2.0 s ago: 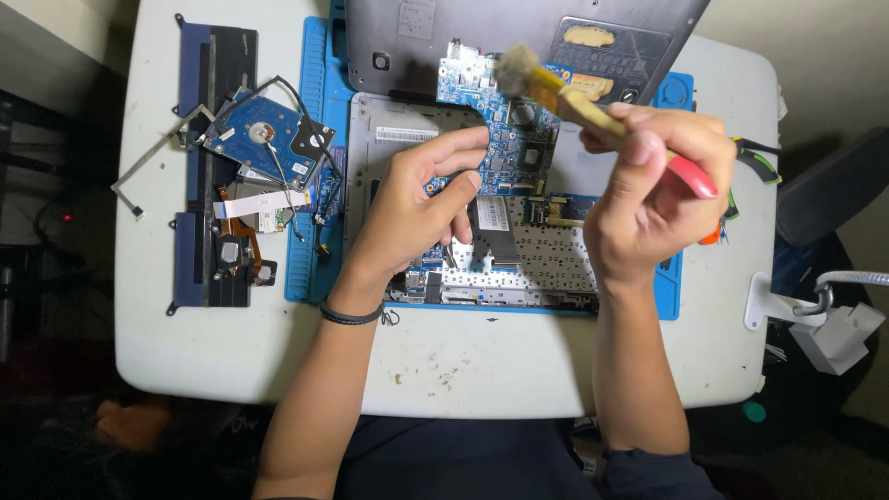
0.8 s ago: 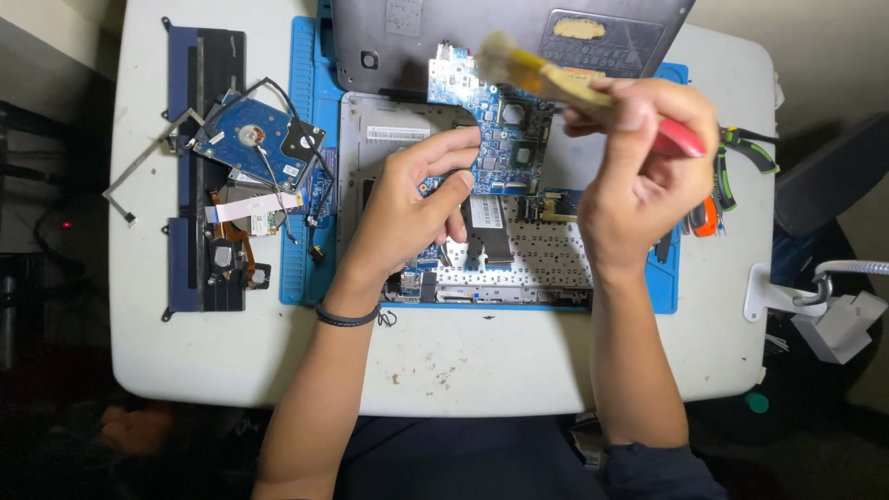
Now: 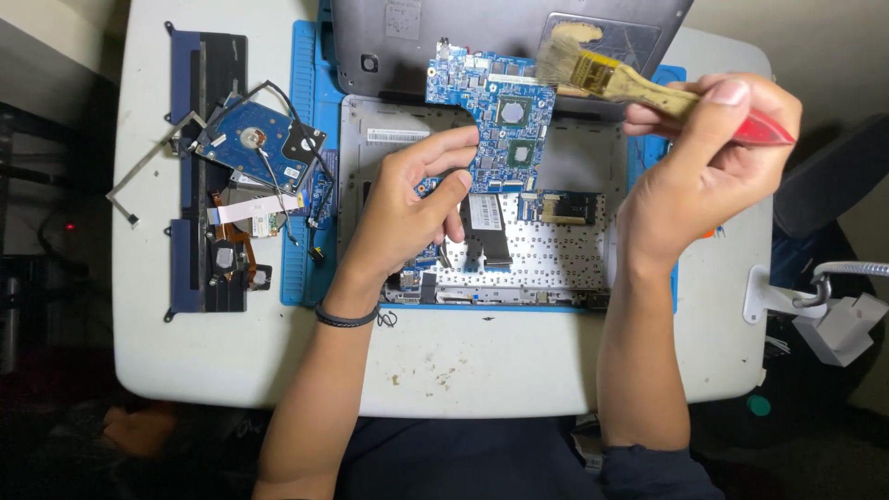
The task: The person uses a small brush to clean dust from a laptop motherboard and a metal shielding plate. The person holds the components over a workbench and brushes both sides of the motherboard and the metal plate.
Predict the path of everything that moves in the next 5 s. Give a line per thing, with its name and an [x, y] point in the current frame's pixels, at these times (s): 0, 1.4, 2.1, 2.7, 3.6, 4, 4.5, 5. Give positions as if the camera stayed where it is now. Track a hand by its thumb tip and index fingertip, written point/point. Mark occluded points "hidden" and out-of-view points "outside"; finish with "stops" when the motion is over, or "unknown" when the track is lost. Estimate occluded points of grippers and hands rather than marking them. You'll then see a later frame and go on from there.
wooden paintbrush with red tip: [656, 97] [561, 116] [582, 125] [573, 120] [579, 109] [578, 118] [657, 100] [673, 103]
right hand: [737, 89]/[719, 96] [621, 109]/[601, 110] [638, 122]/[624, 124] [625, 121]/[612, 119] [647, 107]/[633, 102] [639, 113]/[630, 110] [724, 89]/[708, 98] [744, 97]/[735, 102]

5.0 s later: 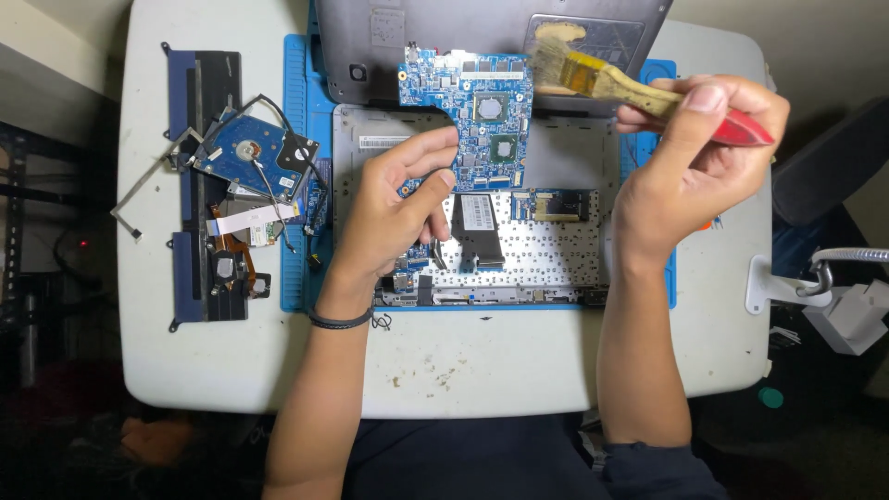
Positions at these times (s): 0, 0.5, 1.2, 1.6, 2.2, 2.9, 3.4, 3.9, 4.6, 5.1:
blue laptop motherboard with black backing: [469, 125] [462, 124] [469, 126] [467, 124] [467, 123] [470, 105] [472, 130] [468, 125] [459, 120] [461, 106]
wooden paintbrush with red tip: [646, 97] [629, 92] [604, 103] [637, 100] [641, 105] [556, 149] [578, 118] [630, 110] [602, 124] [545, 154]
right hand: [713, 89]/[708, 93] [686, 96]/[679, 101] [655, 103]/[652, 104] [703, 101]/[698, 102] [697, 102]/[695, 103] [600, 150]/[590, 152] [643, 134]/[635, 114] [683, 106]/[679, 108] [651, 122]/[646, 119] [580, 174]/[578, 160]

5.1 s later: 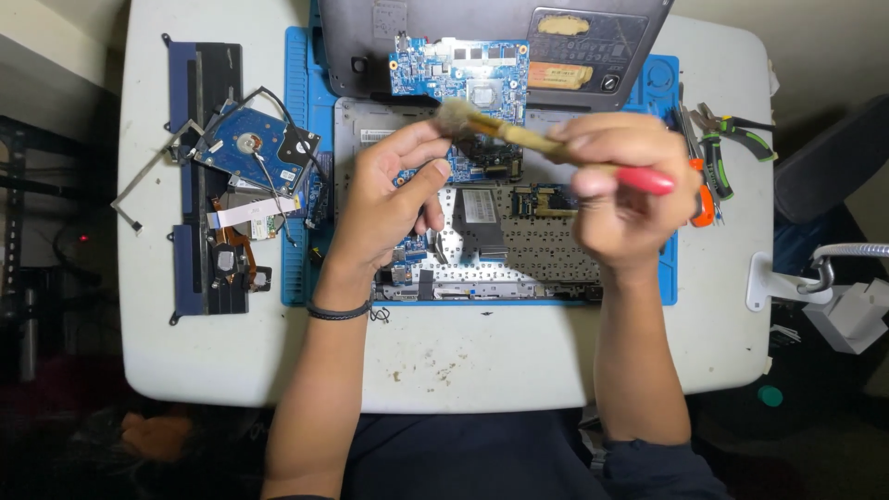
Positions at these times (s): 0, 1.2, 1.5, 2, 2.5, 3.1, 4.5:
blue laptop motherboard with black backing: [464, 100] [462, 115] [462, 115] [452, 104] [444, 100] [448, 104] [442, 100]
wooden paintbrush with red tip: [549, 147] [652, 88] [657, 80] [562, 157] [550, 175] [529, 182] [595, 151]
left hand: [444, 164]/[452, 127] [442, 166]/[449, 129] [441, 165]/[450, 127] [435, 158]/[439, 114] [428, 151]/[433, 111] [430, 156]/[437, 118] [427, 152]/[432, 112]
right hand: [584, 167]/[581, 153] [696, 91]/[698, 84] [703, 89]/[701, 83] [604, 162]/[595, 157] [578, 168]/[576, 173] [563, 187]/[557, 184] [624, 148]/[624, 150]

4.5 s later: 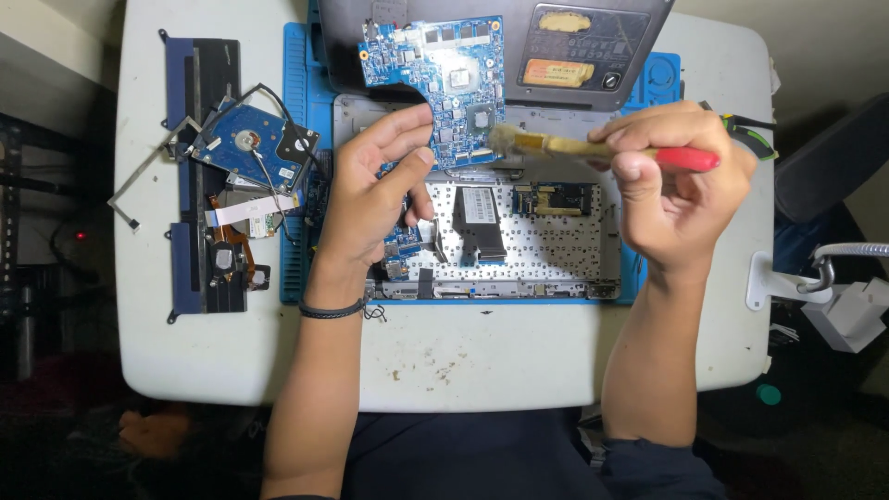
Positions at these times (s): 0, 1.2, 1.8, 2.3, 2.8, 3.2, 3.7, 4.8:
blue laptop motherboard with black backing: [443, 97] [426, 84] [348, 102] [413, 85] [437, 71] [401, 89] [391, 73] [381, 86]
wooden paintbrush with red tip: [597, 150] [605, 136] [478, 202] [468, 222] [490, 197] [476, 196] [536, 168] [528, 199]
left hand: [427, 150]/[433, 110] [415, 137]/[411, 92] [358, 133]/[362, 79] [414, 141]/[434, 108] [446, 139]/[446, 84] [439, 136]/[445, 93] [426, 135]/[441, 99] [422, 137]/[440, 113]
right hand: [628, 147]/[626, 149] [647, 124]/[641, 129] [431, 227]/[452, 204] [442, 233]/[453, 214] [468, 207]/[471, 196] [469, 196]/[486, 190] [501, 176]/[508, 165] [560, 195]/[544, 190]

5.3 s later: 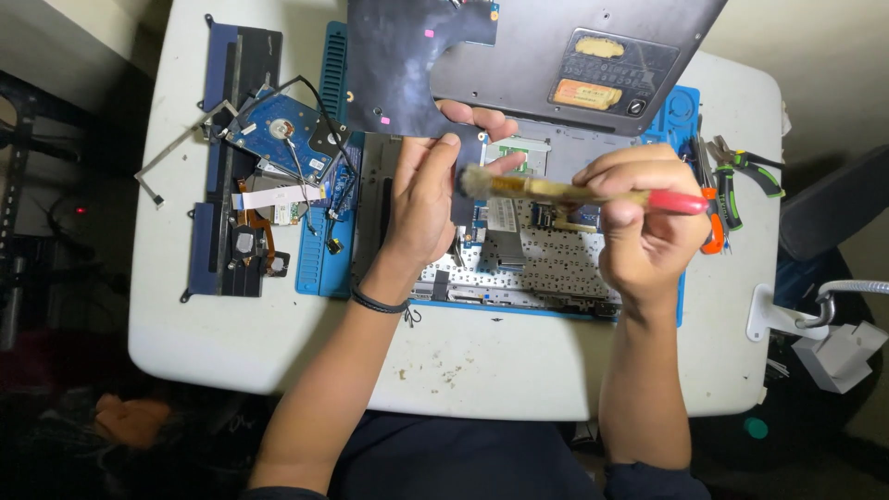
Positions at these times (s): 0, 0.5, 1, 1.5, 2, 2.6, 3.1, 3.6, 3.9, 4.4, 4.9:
wooden paintbrush with red tip: [579, 193] [577, 222] [547, 231] [572, 238] [577, 221] [579, 217] [585, 208] [606, 202] [596, 201] stops
right hand: [621, 202]/[604, 189] [616, 226]/[597, 222] [571, 238]/[561, 235] [603, 231]/[589, 234] [604, 205]/[592, 218] [597, 207]/[592, 212] [617, 216]/[600, 210] [658, 202]/[630, 198] [644, 202]/[618, 198] [639, 203]/[620, 200] [627, 195]/[618, 200]

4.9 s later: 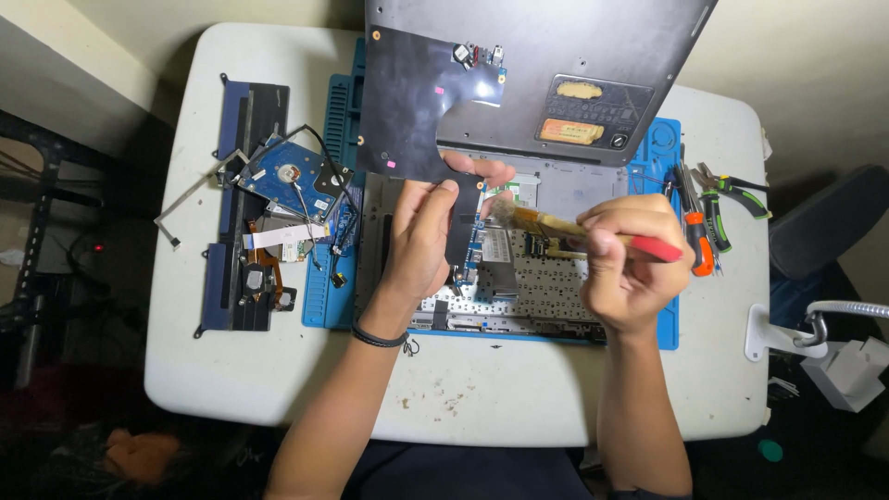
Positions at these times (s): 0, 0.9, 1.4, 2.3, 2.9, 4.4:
blue laptop motherboard with black backing: [425, 133] [435, 136] [436, 144] [438, 153] [441, 149] [443, 132]
wooden paintbrush with red tip: [578, 232] [600, 212] [496, 170] [471, 154] [477, 121] [475, 171]
left hand: [453, 185]/[467, 168] [466, 188]/[480, 170] [474, 191]/[484, 164] [482, 217]/[491, 205] [478, 204]/[484, 192] [475, 203]/[487, 216]
right hand: [601, 231]/[595, 235] [655, 218]/[645, 212] [513, 187]/[519, 175] [506, 182]/[498, 164] [511, 176]/[500, 144] [510, 182]/[499, 171]

